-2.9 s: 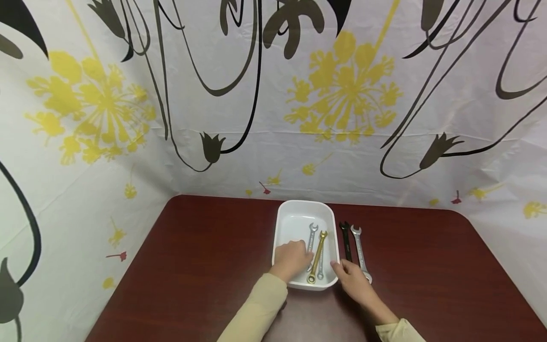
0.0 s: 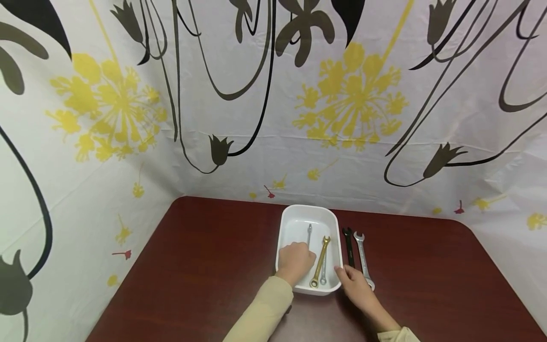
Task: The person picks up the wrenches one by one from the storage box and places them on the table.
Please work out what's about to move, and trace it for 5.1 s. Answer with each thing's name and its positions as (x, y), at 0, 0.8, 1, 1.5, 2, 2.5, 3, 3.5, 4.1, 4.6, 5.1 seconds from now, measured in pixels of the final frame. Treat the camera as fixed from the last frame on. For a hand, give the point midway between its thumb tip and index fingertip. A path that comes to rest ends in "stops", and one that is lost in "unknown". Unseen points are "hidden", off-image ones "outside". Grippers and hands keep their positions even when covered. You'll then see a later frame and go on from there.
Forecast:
silver double open-end wrench: (308, 247) (306, 233) (301, 230) (279, 229) (268, 236) (266, 241) (264, 245) stops
left hand: (312, 257) (310, 245) (305, 242) (285, 238) (274, 244) (272, 248) (269, 251) (268, 258) (265, 258) (266, 254) (279, 242)

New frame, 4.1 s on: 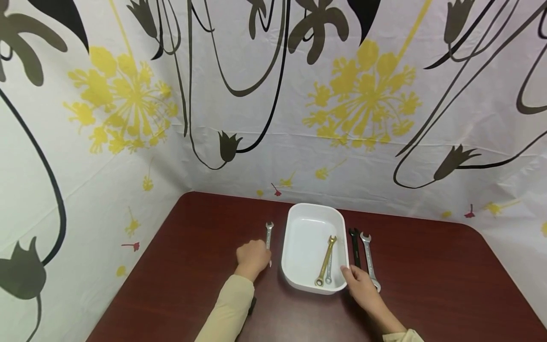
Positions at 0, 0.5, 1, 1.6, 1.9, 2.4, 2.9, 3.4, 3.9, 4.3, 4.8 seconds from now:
left hand: (271, 256) (272, 251) (286, 240) (313, 246) (320, 254) (324, 266) (327, 271) (326, 275) (327, 273) (325, 272) (326, 268)

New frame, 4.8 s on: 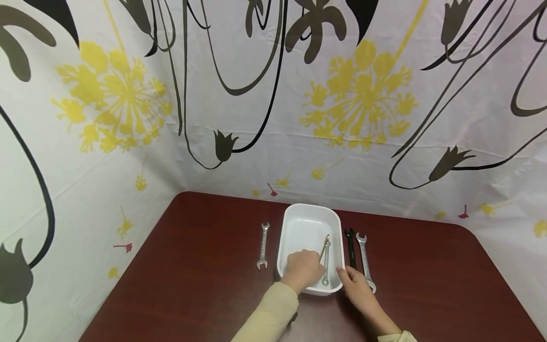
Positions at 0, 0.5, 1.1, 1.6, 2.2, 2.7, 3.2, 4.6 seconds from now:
gold combination wrench: (320, 257) (321, 254) (316, 235) (305, 224) (275, 223) (258, 226) (249, 234) (252, 242)
left hand: (322, 269) (324, 265) (318, 249) (306, 239) (279, 235) (261, 240) (255, 243) (253, 255)

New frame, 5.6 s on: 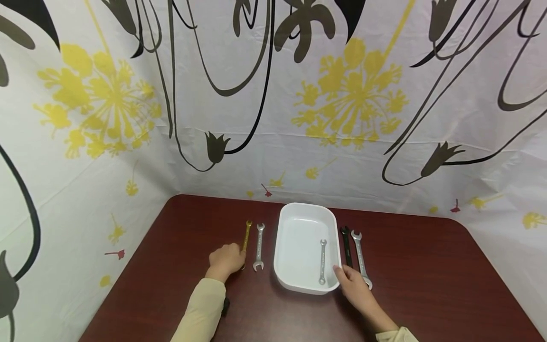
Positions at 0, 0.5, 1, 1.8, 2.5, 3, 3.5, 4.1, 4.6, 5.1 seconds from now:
left hand: (247, 258) (252, 248) (269, 240) (313, 248) (333, 261) (330, 266) stops

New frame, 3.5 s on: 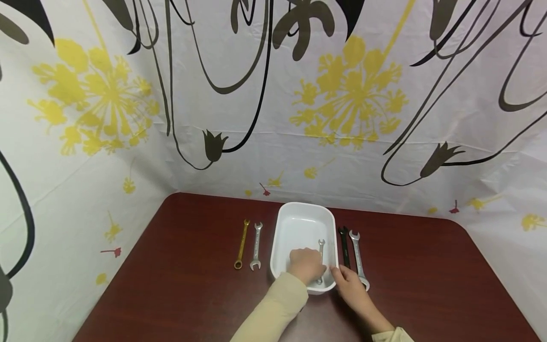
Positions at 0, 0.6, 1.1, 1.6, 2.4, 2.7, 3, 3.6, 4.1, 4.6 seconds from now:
small silver combination wrench: (320, 260) (320, 260) (321, 260) (320, 260) (317, 257) (318, 257) (319, 252) (319, 238) (295, 227) (269, 226)
left hand: (325, 269) (324, 271) (325, 268) (326, 269) (323, 267) (323, 265) (324, 260) (322, 245) (299, 235) (272, 233)

